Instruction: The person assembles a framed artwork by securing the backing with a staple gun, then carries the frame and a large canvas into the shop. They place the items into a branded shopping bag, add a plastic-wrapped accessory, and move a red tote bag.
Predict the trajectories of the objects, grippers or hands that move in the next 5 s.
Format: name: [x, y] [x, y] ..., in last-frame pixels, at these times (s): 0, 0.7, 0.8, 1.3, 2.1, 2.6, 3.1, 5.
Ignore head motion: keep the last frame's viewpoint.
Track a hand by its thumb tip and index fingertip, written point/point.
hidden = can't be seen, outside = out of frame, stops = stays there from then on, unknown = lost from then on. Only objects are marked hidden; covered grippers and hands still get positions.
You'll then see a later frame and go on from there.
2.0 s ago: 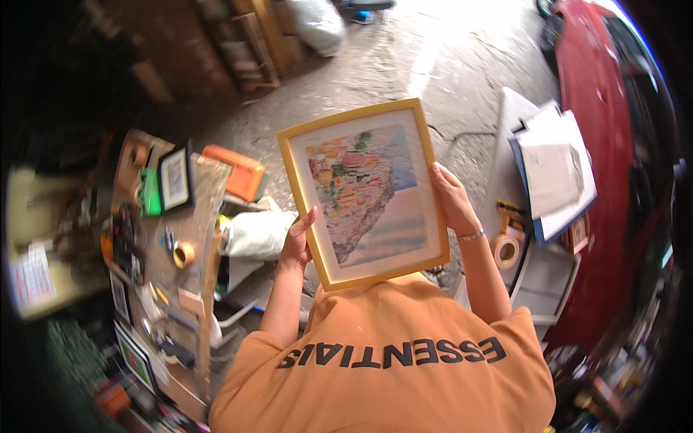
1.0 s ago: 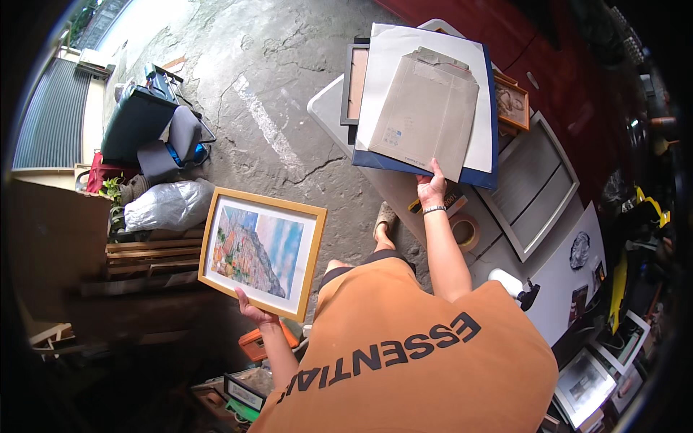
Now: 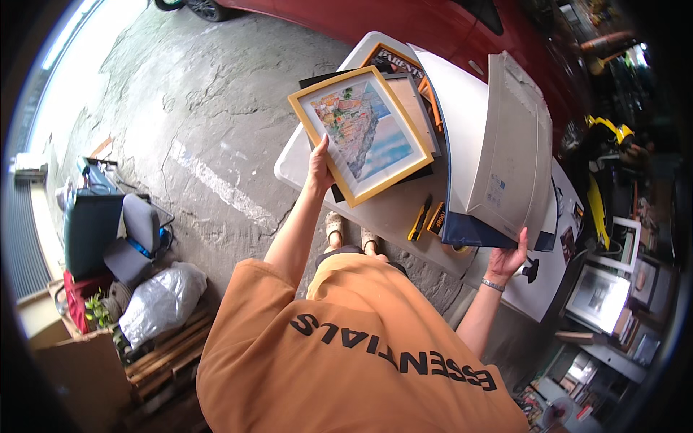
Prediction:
yellow-framed coastal painting: [361, 134] [339, 114] [332, 112] [319, 113] stops
gray cardboard envelope: [513, 146] [441, 133] [431, 136] [407, 149] [408, 135] [405, 105] [382, 97] [515, 218]
large cream sheet with blue backing: [474, 146] [422, 146] [424, 146] [404, 139] [395, 130] [358, 92] [337, 90] [554, 356]
left hand: [325, 134]/[340, 133] [341, 141]/[329, 150] [337, 134]/[327, 146] [346, 136]/[342, 136] [358, 121]/[358, 109] [320, 118]/[322, 104] [298, 135]/[300, 122] [550, 323]/[552, 319]
right hand: [528, 232]/[523, 213] [452, 201]/[447, 191] [438, 200]/[434, 191] [428, 208]/[439, 215] [417, 169]/[439, 184] [403, 142]/[421, 152] [399, 143]/[397, 144] [499, 421]/[506, 425]

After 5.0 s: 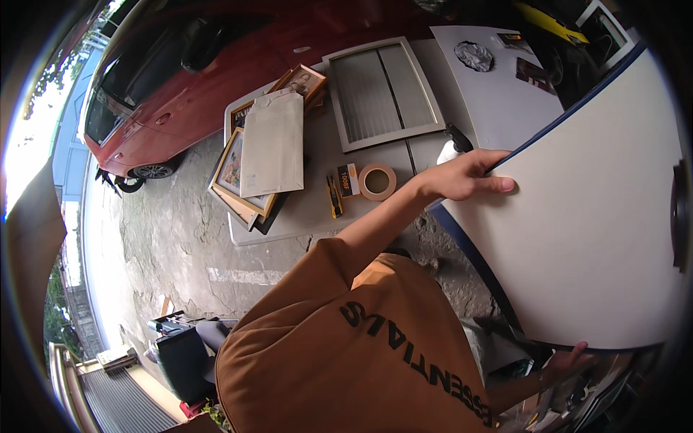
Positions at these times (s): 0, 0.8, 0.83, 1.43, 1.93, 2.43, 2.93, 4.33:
gray cardboard envelope: [272, 144] [277, 148] [278, 149] [253, 67] [618, 116] [640, 211] [659, 305] hidden
large cream sheet with blue backing: [579, 227] [613, 205] [618, 208] [642, 304] [632, 306] [618, 325] hidden hidden
left hand: [514, 188]/[524, 176] [266, 166]/[242, 170] [267, 168]/[241, 172] [218, 101]/[215, 97] [538, 79]/[528, 75] [604, 168]/[605, 165] [648, 287]/[649, 285] unknown
right hand: [585, 344]/[601, 341] [627, 338]/[636, 348] [627, 337]/[636, 347] [608, 394]/[603, 408] [596, 346]/[601, 350] [589, 355]/[586, 360] unknown

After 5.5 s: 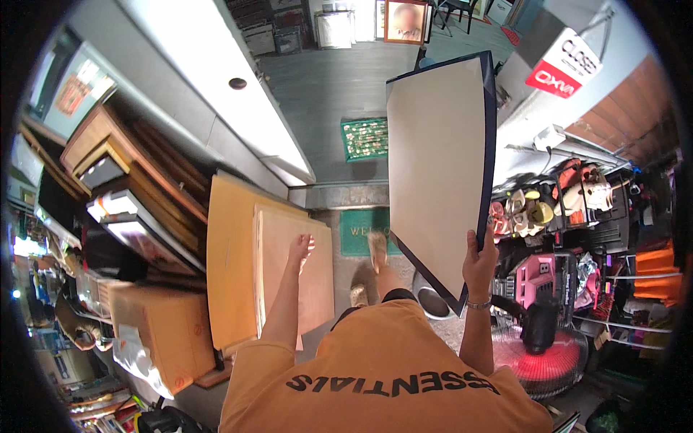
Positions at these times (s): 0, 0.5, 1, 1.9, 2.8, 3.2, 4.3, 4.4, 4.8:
large cream sheet with blue backing: [440, 173] [417, 56] [384, 34] outside outside outside outside stops
left hand: [310, 235]/[312, 239] [343, 165]/[342, 174] [331, 74]/[336, 83] [343, 9]/[346, 13] outside outside outside stops
right hand: [471, 233]/[479, 224] [449, 97]/[452, 94] [432, 55]/[433, 55] [416, 14]/[418, 17] outside outside outside outside outside

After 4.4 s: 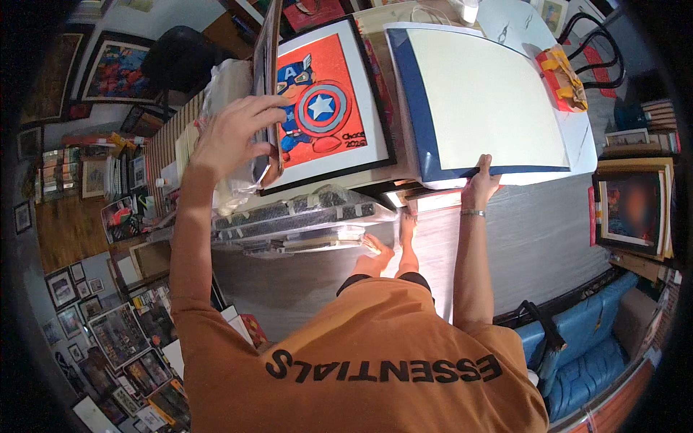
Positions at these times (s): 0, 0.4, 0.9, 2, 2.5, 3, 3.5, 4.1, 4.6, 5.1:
large cream sheet with blue backing: [479, 103] [477, 97] [479, 96] [473, 86] [473, 86] [473, 86] [486, 99] [488, 105] [490, 96] [504, 91]
brown board with dog picture and floral sheet: [267, 81] [271, 107] [272, 109] [266, 84] [260, 79] [249, 93] [220, 102] [198, 101] [201, 106] [214, 121]
black-framed Captain America picture: [325, 104] [325, 104] [325, 104] [317, 101] [285, 73] [266, 93] [243, 107] [236, 112] [235, 116] [232, 123]
left hand: [265, 146]/[281, 117] [264, 143]/[279, 114] [263, 140]/[278, 112] [253, 161]/[273, 127] [263, 148]/[298, 115] [252, 155]/[278, 127] [219, 165]/[239, 135] [201, 171]/[216, 142] [200, 170]/[213, 141] [201, 162]/[217, 138]
right hand: [489, 154]/[492, 154] [482, 145]/[480, 157] [482, 148]/[485, 157] [371, 121]/[387, 119] [284, 150]/[310, 102] [278, 184]/[292, 128] [530, 163]/[526, 167] [530, 157]/[528, 164] [535, 146]/[530, 145] [565, 167]/[570, 160]

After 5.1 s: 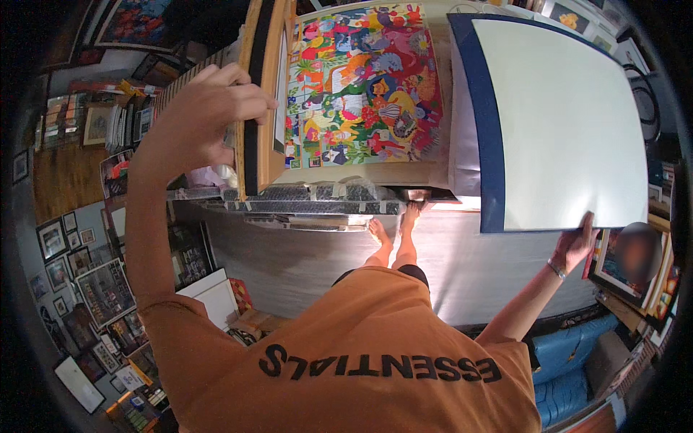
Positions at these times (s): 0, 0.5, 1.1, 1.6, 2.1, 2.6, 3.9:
large cream sheet with blue backing: [552, 124] [432, 76] [364, 83] [419, 88] hidden hidden hidden
brown board with dog picture and floral sheet: [244, 87] [255, 79] [275, 71] [349, 68] [363, 84] [359, 92] [359, 92]
black-framed Captain America picture: [270, 95] [262, 82] [286, 72] hidden hidden hidden hidden
white Lacoste paper bag: [465, 135] [465, 135] [465, 135] [465, 135] [465, 135] [516, 116] [535, 209]
left hand: [228, 141]/[254, 115] [235, 150]/[248, 117] [256, 149]/[282, 116] [382, 161]/[407, 135] [428, 154]/[433, 135] [470, 126]/[463, 126] [500, 219]/[494, 212]
right hand: [589, 216]/[594, 209] [519, 79]/[517, 63] [418, 72]/[430, 62] [458, 125]/[454, 118] [560, 199]/[568, 199] [559, 149]/[559, 148] [570, 272]/[567, 264]

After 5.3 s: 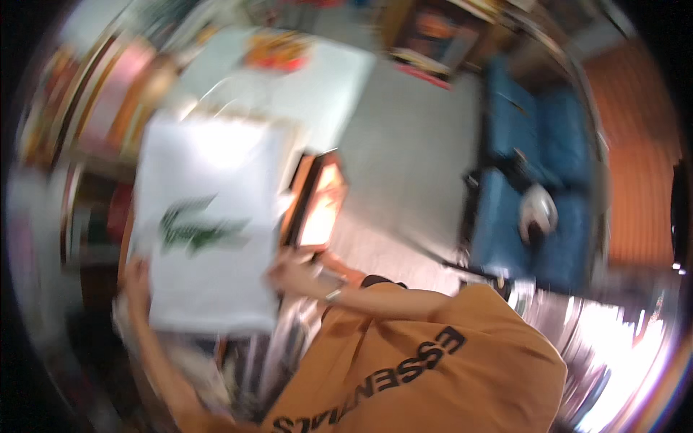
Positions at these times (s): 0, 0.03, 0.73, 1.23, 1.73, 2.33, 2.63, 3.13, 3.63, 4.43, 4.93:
white Lacoste paper bag: [208, 225] [202, 226] [202, 205] [198, 200] [191, 245] [193, 235] [180, 243] [179, 258] [183, 265] [189, 259] [189, 259]
left hand: [156, 254]/[158, 247] [148, 253]/[148, 245] [201, 220]/[197, 212] [186, 228]/[182, 226] [143, 297]/[143, 298] [164, 276]/[157, 294] [137, 290]/[141, 304] [141, 303]/[143, 314] [151, 308]/[154, 321] [154, 304]/[157, 322] [154, 313]/[157, 329]
right hand: [272, 272]/[275, 275] [261, 277]/[264, 280] [242, 218]/[255, 198] [234, 192]/[242, 184] [235, 239]/[227, 227] [208, 328]/[189, 313] [209, 259]/[202, 252] [206, 233]/[206, 222] [197, 204]/[199, 221] [176, 227]/[186, 237] [188, 242]/[195, 238]

